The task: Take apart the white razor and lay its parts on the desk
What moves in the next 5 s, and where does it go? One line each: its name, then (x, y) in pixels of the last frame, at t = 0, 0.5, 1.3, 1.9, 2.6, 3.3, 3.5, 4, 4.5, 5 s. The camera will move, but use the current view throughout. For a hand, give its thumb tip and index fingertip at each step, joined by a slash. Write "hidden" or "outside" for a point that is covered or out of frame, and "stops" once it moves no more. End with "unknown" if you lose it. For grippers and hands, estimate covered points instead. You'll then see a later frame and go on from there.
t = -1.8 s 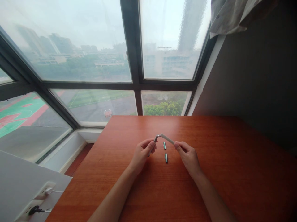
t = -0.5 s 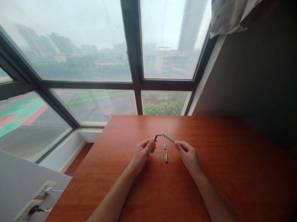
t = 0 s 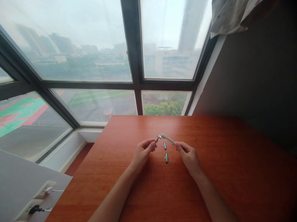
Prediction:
white toothbrush with dark bristles: (175, 144) (177, 143) (177, 142) (175, 143) (176, 142) (179, 142) (186, 144) (199, 152) stops
right hand: (176, 144)/(173, 146) (179, 144)/(176, 146) (179, 143)/(175, 144) (177, 145)/(173, 145) (177, 144)/(174, 146) (180, 143)/(178, 143) (188, 147)/(186, 145) (198, 153)/(199, 150) (197, 152)/(196, 150) (199, 149)/(200, 146)

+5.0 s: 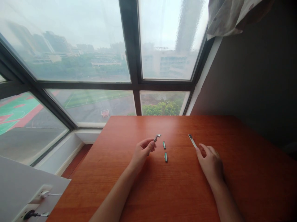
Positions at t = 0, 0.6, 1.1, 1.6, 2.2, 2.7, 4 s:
white razor handle: (154, 142) (154, 142) (155, 143) (157, 143) (160, 146) stops
razor cartridge with green strip: (166, 157) (166, 157) (166, 156) (166, 139) (167, 142) (167, 144) (169, 144)
left hand: (155, 143)/(157, 142) (155, 143)/(155, 142) (156, 144)/(156, 143) (157, 143)/(160, 145) (160, 147)/(163, 149) stops
right hand: (197, 148)/(199, 145) (168, 164)/(164, 152) (168, 160)/(168, 158) (169, 140)/(165, 137) (169, 145)/(166, 138) (168, 148)/(166, 141) (170, 149)/(168, 140)

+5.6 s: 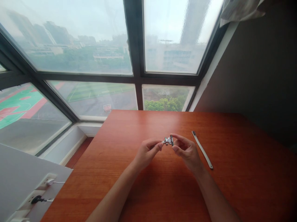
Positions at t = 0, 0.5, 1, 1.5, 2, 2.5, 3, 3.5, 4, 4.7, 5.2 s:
razor cartridge with green strip: (172, 141) (172, 141) (172, 141) (171, 140) (172, 140) (171, 141) (171, 139) (166, 134) (170, 136) (169, 136) (165, 131)
left hand: (163, 144)/(166, 147) (164, 145)/(165, 151) (164, 145)/(166, 151) (164, 144)/(167, 147) (164, 144)/(166, 146) (163, 145)/(166, 147) (163, 144)/(166, 144) (161, 141)/(164, 144) (163, 143)/(167, 145) (163, 142)/(167, 145) (160, 140)/(164, 139)
right hand: (172, 147)/(170, 136) (173, 147)/(171, 136) (172, 147)/(169, 136) (172, 146)/(170, 136) (173, 146)/(170, 136) (172, 146)/(169, 137) (172, 144)/(170, 134) (172, 140)/(170, 134) stops

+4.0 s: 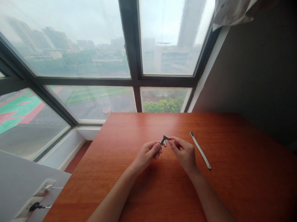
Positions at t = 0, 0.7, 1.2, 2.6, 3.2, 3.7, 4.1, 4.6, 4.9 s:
white razor handle: (161, 144) (160, 144) (156, 146) (190, 144) (191, 144) (192, 147) stops
razor cartridge with green strip: (167, 138) (167, 138) (162, 133) (186, 135) stops
razor cartridge with green strip: (165, 144) (165, 144) (165, 144) (165, 144) (165, 144) (165, 144) (168, 146) (211, 156) (210, 159)
left hand: (161, 144)/(165, 147) (161, 144)/(165, 146) (158, 141)/(162, 141) (164, 147)/(167, 147) (161, 146)/(163, 144) stops
right hand: (171, 142)/(168, 139) (171, 142)/(168, 139) (170, 141)/(169, 140) (191, 145)/(192, 148) (192, 144)/(193, 146) (166, 149)/(165, 144) (170, 150)/(170, 150) (212, 161)/(208, 154) (213, 163)/(206, 153)

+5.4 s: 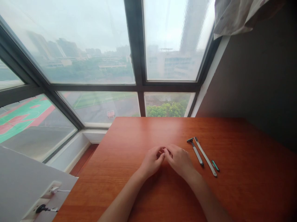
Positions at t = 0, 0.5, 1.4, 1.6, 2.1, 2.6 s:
left hand: (164, 155)/(168, 150) (164, 156)/(169, 157) stops

